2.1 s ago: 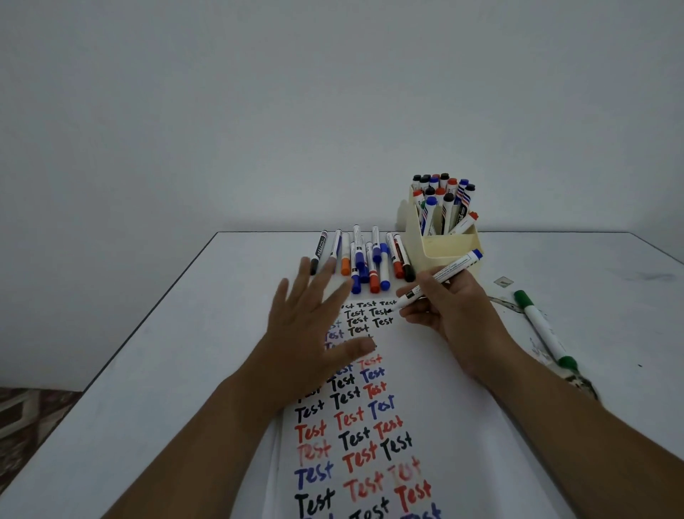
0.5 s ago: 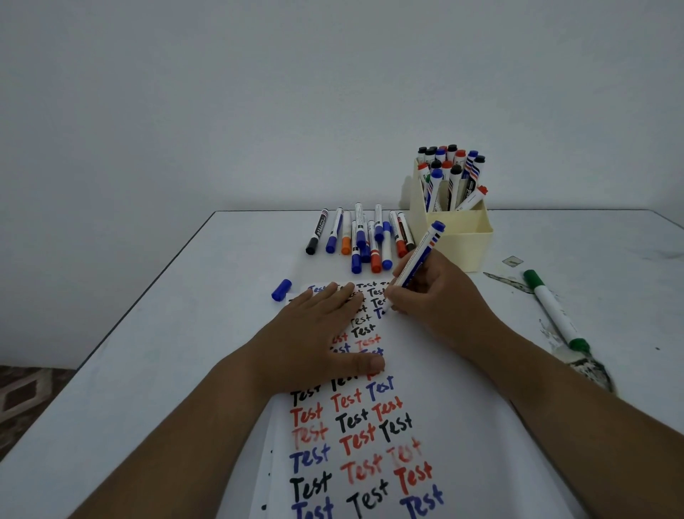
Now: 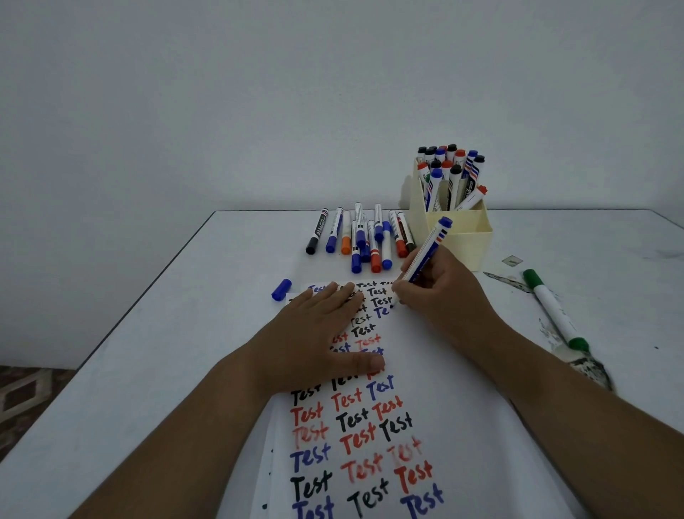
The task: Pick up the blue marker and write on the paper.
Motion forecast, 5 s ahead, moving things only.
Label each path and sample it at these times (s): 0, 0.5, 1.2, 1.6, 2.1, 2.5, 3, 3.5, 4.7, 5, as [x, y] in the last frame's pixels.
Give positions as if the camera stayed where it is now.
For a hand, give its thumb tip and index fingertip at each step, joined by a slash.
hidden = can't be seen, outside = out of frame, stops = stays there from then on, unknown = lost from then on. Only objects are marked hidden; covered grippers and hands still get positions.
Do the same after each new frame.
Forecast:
blue whiteboard marker: [424, 253] [427, 252] [440, 246] [427, 258] [404, 274] [391, 282] [390, 282] [500, 190] [442, 188] [442, 188]
blue marker cap: [281, 290] [281, 290] [281, 286] [281, 283] [328, 282] [335, 294] [338, 292] [452, 222] hidden hidden
left hand: [380, 361]/[364, 289] [379, 360]/[363, 290] [318, 279]/[302, 253] [281, 281]/[280, 281] [318, 281]/[329, 267] [325, 292]/[344, 290] [332, 287]/[349, 288] [348, 301]/[322, 273] [343, 298]/[318, 274] [340, 296]/[316, 271]
right hand: [391, 282]/[405, 265] [394, 281]/[408, 264] [402, 269]/[412, 256] [406, 264]/[404, 255] [400, 278]/[394, 265] [389, 286]/[383, 272] [393, 283]/[384, 273] [505, 177]/[540, 147] [372, 242]/[347, 231] [381, 235]/[339, 230]

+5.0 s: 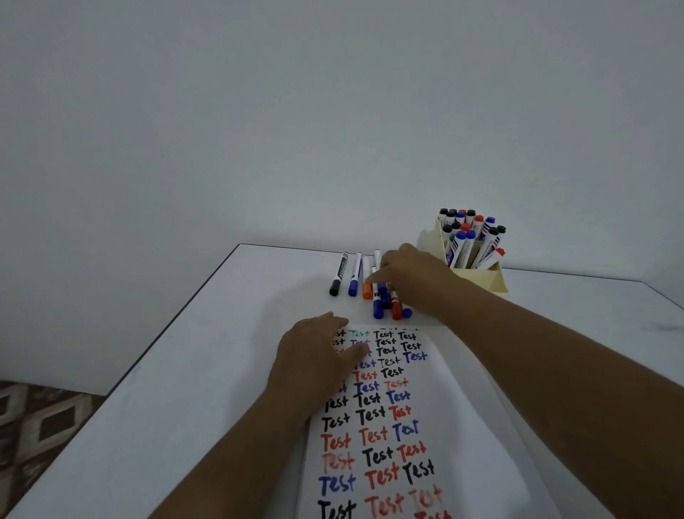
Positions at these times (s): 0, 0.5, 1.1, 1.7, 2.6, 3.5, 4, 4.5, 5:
blue whiteboard marker: [378, 268] [375, 272] [388, 300] [395, 319] [416, 330] [434, 302] [398, 327] [390, 330] [387, 339]
left hand: [368, 341]/[344, 313] [362, 331]/[340, 305] [358, 317]/[354, 308] [378, 335]/[347, 284] [385, 342]/[390, 336] [365, 329]/[371, 311] [381, 336]/[375, 313] [372, 338]/[372, 314] [374, 344]/[375, 322]
right hand: [403, 283]/[364, 275] [378, 276]/[369, 264] [437, 287]/[431, 269] [387, 315]/[382, 301] [408, 333]/[404, 328] [424, 314]/[420, 301] [421, 340]/[417, 310] [411, 347]/[407, 318] [404, 356]/[405, 339]

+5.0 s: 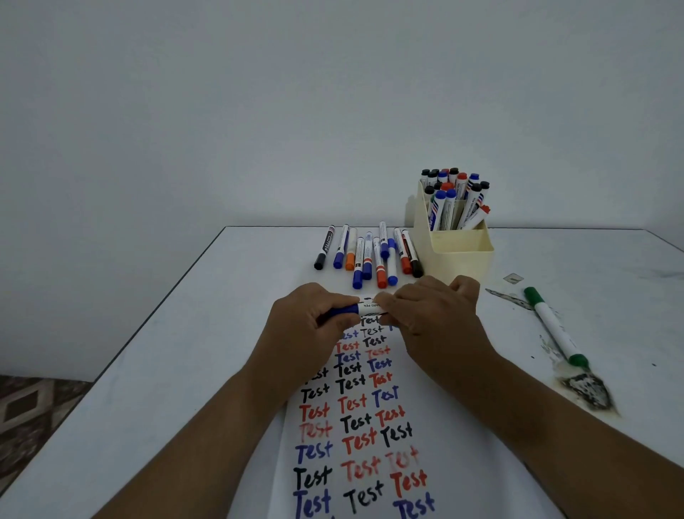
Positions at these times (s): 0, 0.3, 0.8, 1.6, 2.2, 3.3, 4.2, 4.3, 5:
blue whiteboard marker: [369, 307] [368, 309] [408, 284] [448, 290] [447, 292] [454, 288] [455, 275] [433, 279] [397, 340]
left hand: [352, 313]/[353, 291] [350, 312]/[354, 295] [371, 324]/[334, 254] [368, 341]/[340, 295] [368, 340]/[339, 294] [367, 341]/[340, 294] [347, 308]/[334, 280] [340, 301]/[330, 270] [357, 316]/[362, 305]
right hand: [387, 323]/[385, 306] [387, 324]/[384, 307] [394, 293]/[406, 278] [401, 303]/[412, 306] [398, 306]/[411, 306] [408, 307]/[424, 306] [415, 283]/[438, 253] [408, 291]/[415, 261] [386, 335]/[368, 324]

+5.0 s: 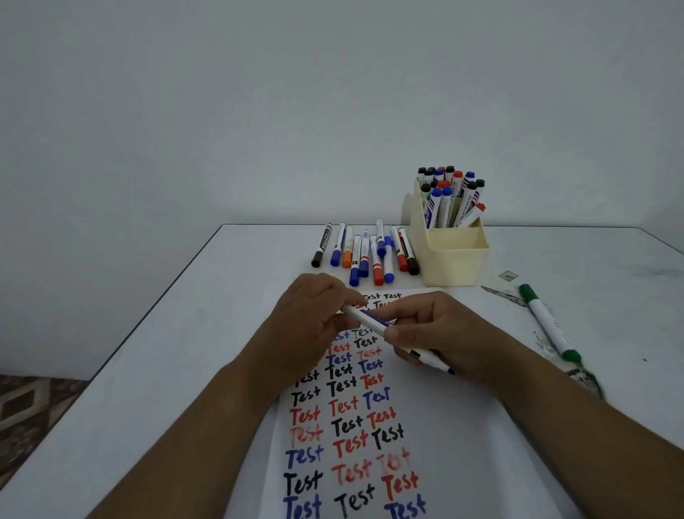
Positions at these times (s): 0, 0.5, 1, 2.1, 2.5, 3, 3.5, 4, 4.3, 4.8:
blue whiteboard marker: [393, 336] [404, 338] [416, 272] [398, 296] [419, 266] [485, 166] hidden hidden hidden hidden
left hand: [354, 312]/[359, 302] [367, 324]/[365, 289] [344, 305]/[348, 268] [350, 310]/[351, 308] [348, 296]/[337, 270] [343, 314]/[327, 290] [345, 314]/[328, 287] [344, 314]/[322, 285] [333, 285]/[314, 269] [327, 255]/[317, 264]
right hand: [382, 331]/[365, 320] [393, 333]/[375, 325] [411, 279]/[409, 263] [380, 303]/[394, 294] [418, 267]/[418, 255] [480, 169]/[511, 111] [459, 212]/[461, 170] [370, 335]/[390, 283] [374, 340]/[392, 291] [375, 338]/[393, 290]

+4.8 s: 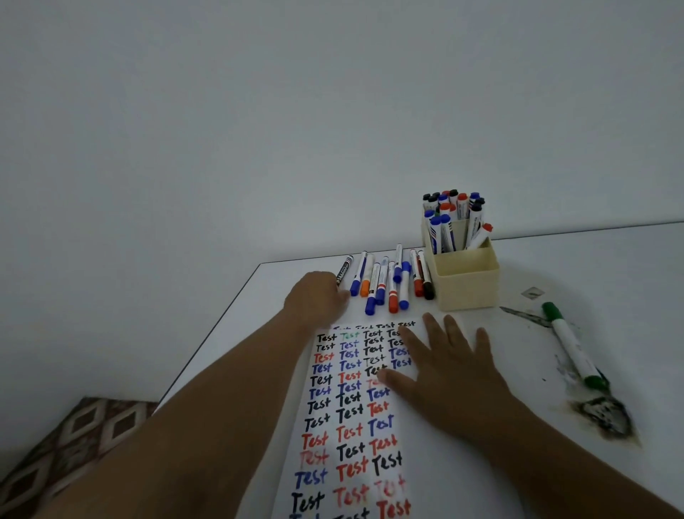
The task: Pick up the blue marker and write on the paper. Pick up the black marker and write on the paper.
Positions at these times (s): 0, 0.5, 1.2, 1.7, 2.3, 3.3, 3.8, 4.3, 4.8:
black whiteboard marker: [343, 273] [333, 275] [356, 289] [397, 324] [464, 298] [400, 338] [401, 340] [456, 301] [450, 307]
left hand: [342, 288]/[334, 297] [317, 296]/[323, 296] [339, 314]/[348, 316] [372, 336]/[382, 321] [357, 335]/[355, 300] [374, 348]/[378, 329] [375, 345]/[380, 329] [362, 331]/[355, 295] [372, 354]/[356, 320]
right hand: [379, 370]/[402, 319] [380, 370]/[403, 319] [379, 370]/[403, 320] [388, 330]/[399, 296] [449, 286]/[442, 281] [417, 343]/[409, 325] [416, 350]/[411, 334] [415, 317]/[430, 299] [405, 324]/[407, 326]

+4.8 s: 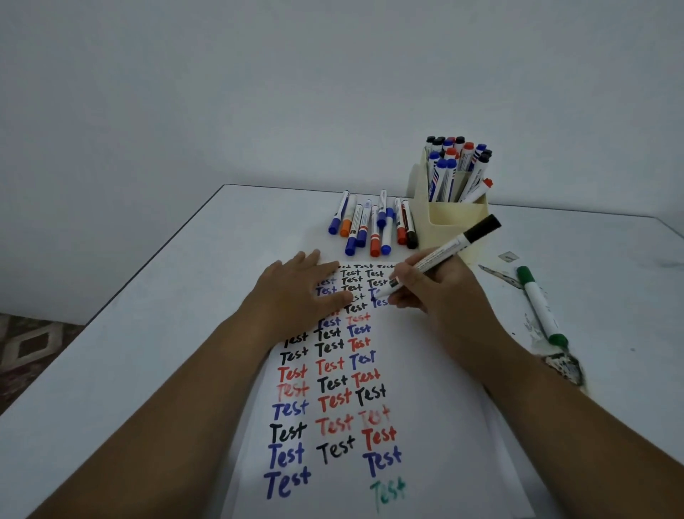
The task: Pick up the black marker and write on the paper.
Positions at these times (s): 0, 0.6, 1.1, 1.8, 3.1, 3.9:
black whiteboard marker: [438, 257] [427, 259] [433, 257] [436, 256] [441, 245] [401, 309]
left hand: [352, 293]/[335, 258] [351, 294]/[337, 258] [352, 294]/[337, 258] [351, 294]/[336, 258] [352, 288]/[334, 252] [361, 282]/[367, 282]
right hand: [398, 265]/[398, 268] [381, 287]/[398, 273] [387, 283]/[403, 269] [390, 285]/[407, 273] [398, 265]/[406, 251] [384, 310]/[373, 311]

